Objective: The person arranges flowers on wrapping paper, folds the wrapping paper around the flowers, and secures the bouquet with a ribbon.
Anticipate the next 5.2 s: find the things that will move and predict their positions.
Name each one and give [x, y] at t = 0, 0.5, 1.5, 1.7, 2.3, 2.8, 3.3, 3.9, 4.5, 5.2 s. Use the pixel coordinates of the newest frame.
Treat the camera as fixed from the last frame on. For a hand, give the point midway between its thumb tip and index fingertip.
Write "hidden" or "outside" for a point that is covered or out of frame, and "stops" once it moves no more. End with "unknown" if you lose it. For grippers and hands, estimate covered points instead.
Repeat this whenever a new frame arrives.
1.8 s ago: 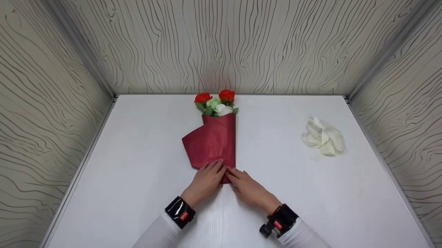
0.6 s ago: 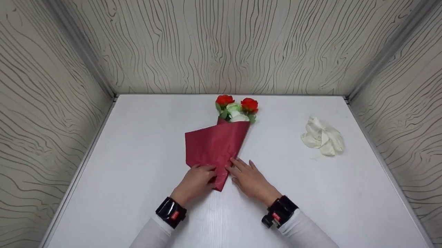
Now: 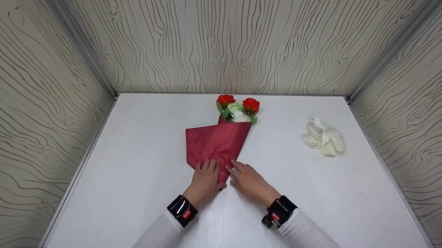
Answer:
right hand: [234, 180] [230, 191] [233, 189] [238, 177] [244, 161] unknown

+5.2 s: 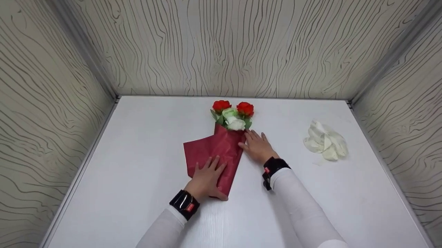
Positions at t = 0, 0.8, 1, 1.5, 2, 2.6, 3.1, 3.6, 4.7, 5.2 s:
bouquet wrapped in red paper: [227, 150] [227, 150] [227, 149] [227, 150] [227, 150] [215, 143] [210, 134] [209, 130] stops
right hand: [248, 144] [239, 189] [237, 204] [242, 181] [246, 158] [248, 164] unknown

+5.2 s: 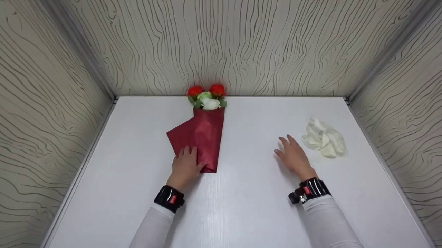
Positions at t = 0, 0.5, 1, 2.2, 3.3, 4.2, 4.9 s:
cream ribbon: [324, 138] [324, 140] [306, 143] [285, 149] [238, 145] [231, 122] [225, 167]
left hand: [206, 161] [216, 163] [237, 167] [247, 167] [183, 154] [122, 131] [149, 148]
right hand: [284, 149] [304, 154] [265, 161] [240, 173] [309, 148] [350, 131] [300, 167]

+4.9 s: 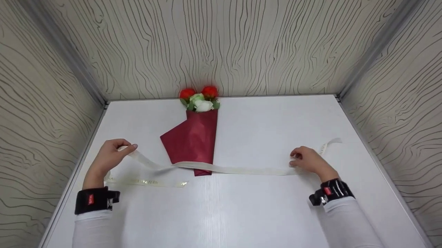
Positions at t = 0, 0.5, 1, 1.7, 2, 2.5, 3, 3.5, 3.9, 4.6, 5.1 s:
cream ribbon: [220, 169] [219, 167] [219, 153] [217, 141] [219, 144] [216, 130] [214, 154] [218, 168] [218, 173] stops
left hand: [142, 153] [147, 150] [145, 162] [123, 153] [121, 163] [91, 140] [101, 160] [118, 172] [124, 182] [140, 169] [199, 162]
right hand: [295, 165] [275, 171] [298, 156] [320, 140] [331, 135] [344, 129] [333, 153] [323, 168] [322, 171] [309, 156] [253, 164]

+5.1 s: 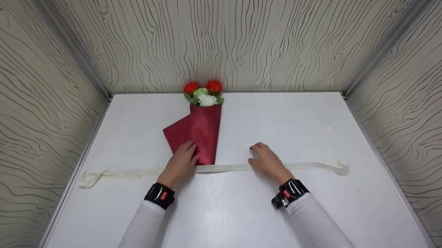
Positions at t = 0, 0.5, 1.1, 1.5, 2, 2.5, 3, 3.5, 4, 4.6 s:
bouquet wrapped in red paper: [204, 125] [204, 125] [211, 126] [213, 127] [211, 126] [211, 125] [217, 119] [221, 108] [223, 105] [215, 113]
left hand: [202, 156] [205, 158] [215, 160] [215, 161] [214, 161] [214, 159] [218, 156] [221, 147] [221, 141] [218, 140]
right hand: [255, 160] [234, 157] [228, 158] [228, 154] [225, 156] [225, 156] [230, 152] [231, 145] [229, 143] [226, 151]

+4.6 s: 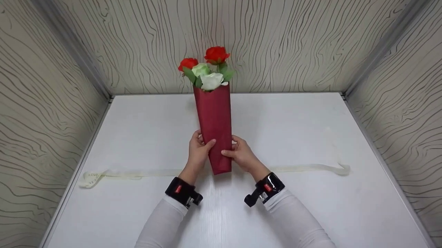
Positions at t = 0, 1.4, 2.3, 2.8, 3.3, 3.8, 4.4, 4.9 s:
bouquet wrapped in red paper: [214, 114] [227, 149] [227, 148] [226, 139] stops
cream ribbon: [222, 171] [222, 171] [223, 168] [224, 156] stops
left hand: [217, 141] [227, 172] [229, 176] [228, 167] [201, 167] [190, 170] [164, 167] [152, 168]
right hand: [226, 152] [240, 159] [239, 175] [238, 165] [269, 162] [294, 165] [316, 162] [333, 165]

